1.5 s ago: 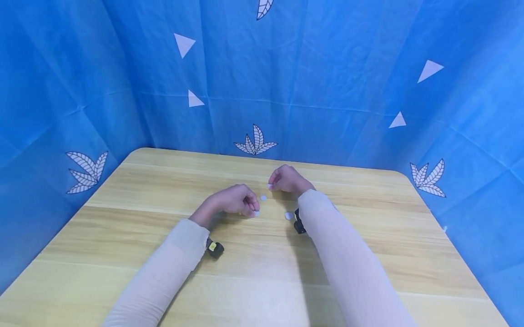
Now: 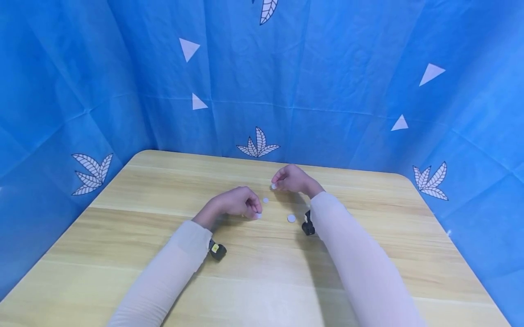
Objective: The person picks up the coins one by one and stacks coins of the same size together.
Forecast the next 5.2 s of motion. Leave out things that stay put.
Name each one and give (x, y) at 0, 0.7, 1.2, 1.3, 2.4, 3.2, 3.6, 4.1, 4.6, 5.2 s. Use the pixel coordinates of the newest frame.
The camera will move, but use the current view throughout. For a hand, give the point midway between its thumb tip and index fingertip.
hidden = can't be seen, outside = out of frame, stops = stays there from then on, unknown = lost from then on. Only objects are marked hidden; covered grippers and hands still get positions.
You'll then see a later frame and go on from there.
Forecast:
small silver coin: (273, 186) (277, 194) (277, 199) (277, 201) (266, 212) (262, 213) stops
right hand: (271, 186) (275, 194) (274, 200) (273, 201) (263, 211) (261, 212) (260, 212) (257, 212) (259, 211) (263, 207)

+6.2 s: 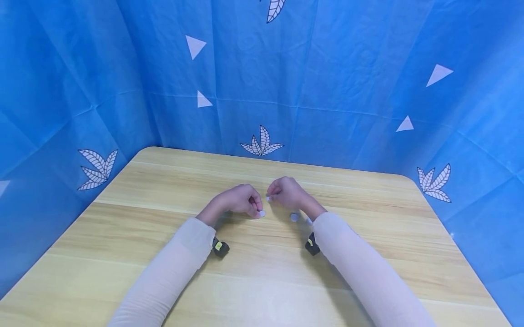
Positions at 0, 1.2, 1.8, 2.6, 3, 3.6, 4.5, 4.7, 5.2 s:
small silver coin: (269, 199) (269, 198) (270, 199) (272, 200) (272, 202) (269, 210) (264, 212) stops
right hand: (265, 197) (266, 200) (267, 199) (270, 200) (269, 202) (266, 209) (264, 211) stops

